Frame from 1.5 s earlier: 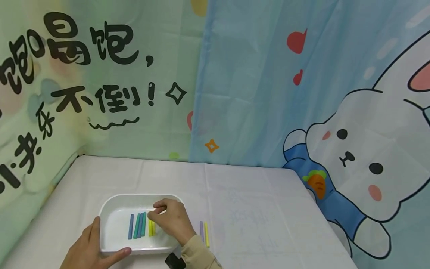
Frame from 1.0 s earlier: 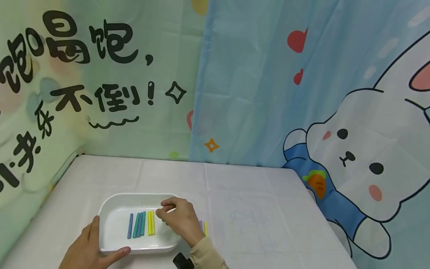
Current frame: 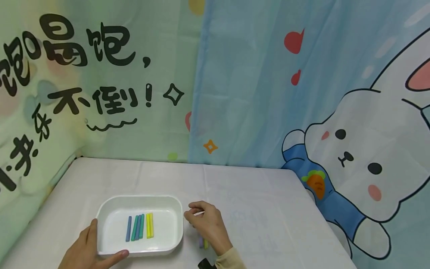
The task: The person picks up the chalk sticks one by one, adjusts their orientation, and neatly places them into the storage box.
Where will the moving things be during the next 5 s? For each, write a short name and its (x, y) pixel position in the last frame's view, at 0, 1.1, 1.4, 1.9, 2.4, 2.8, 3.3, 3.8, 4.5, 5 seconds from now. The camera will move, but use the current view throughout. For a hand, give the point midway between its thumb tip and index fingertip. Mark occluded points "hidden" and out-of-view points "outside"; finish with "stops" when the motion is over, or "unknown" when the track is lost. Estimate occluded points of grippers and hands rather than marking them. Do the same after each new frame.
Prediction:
yellow chalk stick: (206, 243) (206, 243) (206, 243) (205, 236) (205, 235) (204, 233) (203, 224) (190, 216) (165, 213) (154, 216)
right hand: (202, 204) (220, 216) (221, 219) (220, 222) (220, 222) (220, 220) (219, 212) (207, 202) (187, 201) (176, 204)

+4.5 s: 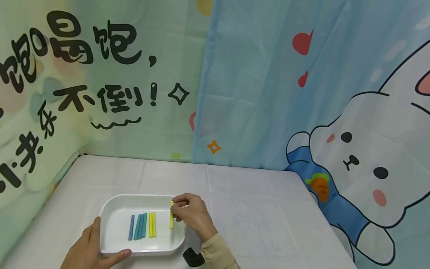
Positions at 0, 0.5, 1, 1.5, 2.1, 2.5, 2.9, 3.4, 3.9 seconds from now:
yellow chalk stick: (171, 214) (160, 218) (158, 219) (157, 226) (174, 223) stops
right hand: (190, 201) (179, 204) (178, 205) (177, 210) (174, 208) (177, 204) (187, 201) (201, 200) (212, 204)

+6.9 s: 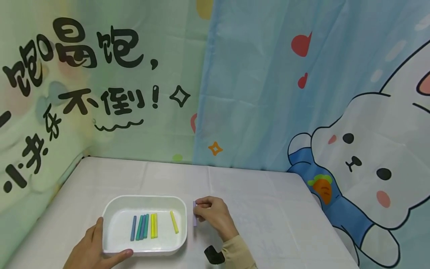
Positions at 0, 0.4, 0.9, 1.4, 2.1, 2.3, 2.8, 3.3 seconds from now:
purple chalk stick: (194, 214) (184, 212) (168, 213) (161, 216) (158, 223) stops
right hand: (211, 201) (200, 200) (186, 200) (180, 205) (177, 210) (179, 212) (177, 210) (197, 185)

